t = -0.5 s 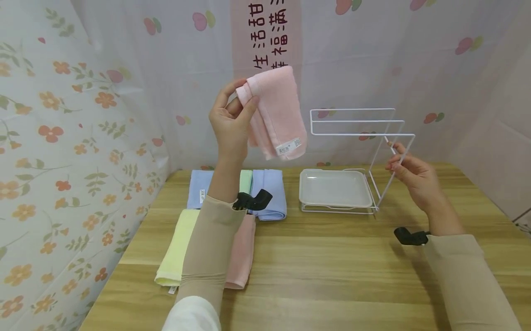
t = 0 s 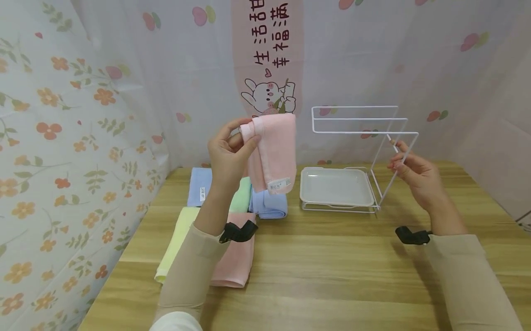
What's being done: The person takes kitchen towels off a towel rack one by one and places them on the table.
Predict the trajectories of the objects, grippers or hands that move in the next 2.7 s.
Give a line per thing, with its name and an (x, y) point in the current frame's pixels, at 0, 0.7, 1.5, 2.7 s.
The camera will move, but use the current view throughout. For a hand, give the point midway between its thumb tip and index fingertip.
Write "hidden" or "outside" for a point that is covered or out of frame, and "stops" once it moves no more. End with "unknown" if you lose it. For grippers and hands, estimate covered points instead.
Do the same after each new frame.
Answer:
folded pink towel with white label: (273, 152) (276, 212) (274, 239) (276, 246)
left hand: (259, 129) (266, 188) (265, 216) (273, 218)

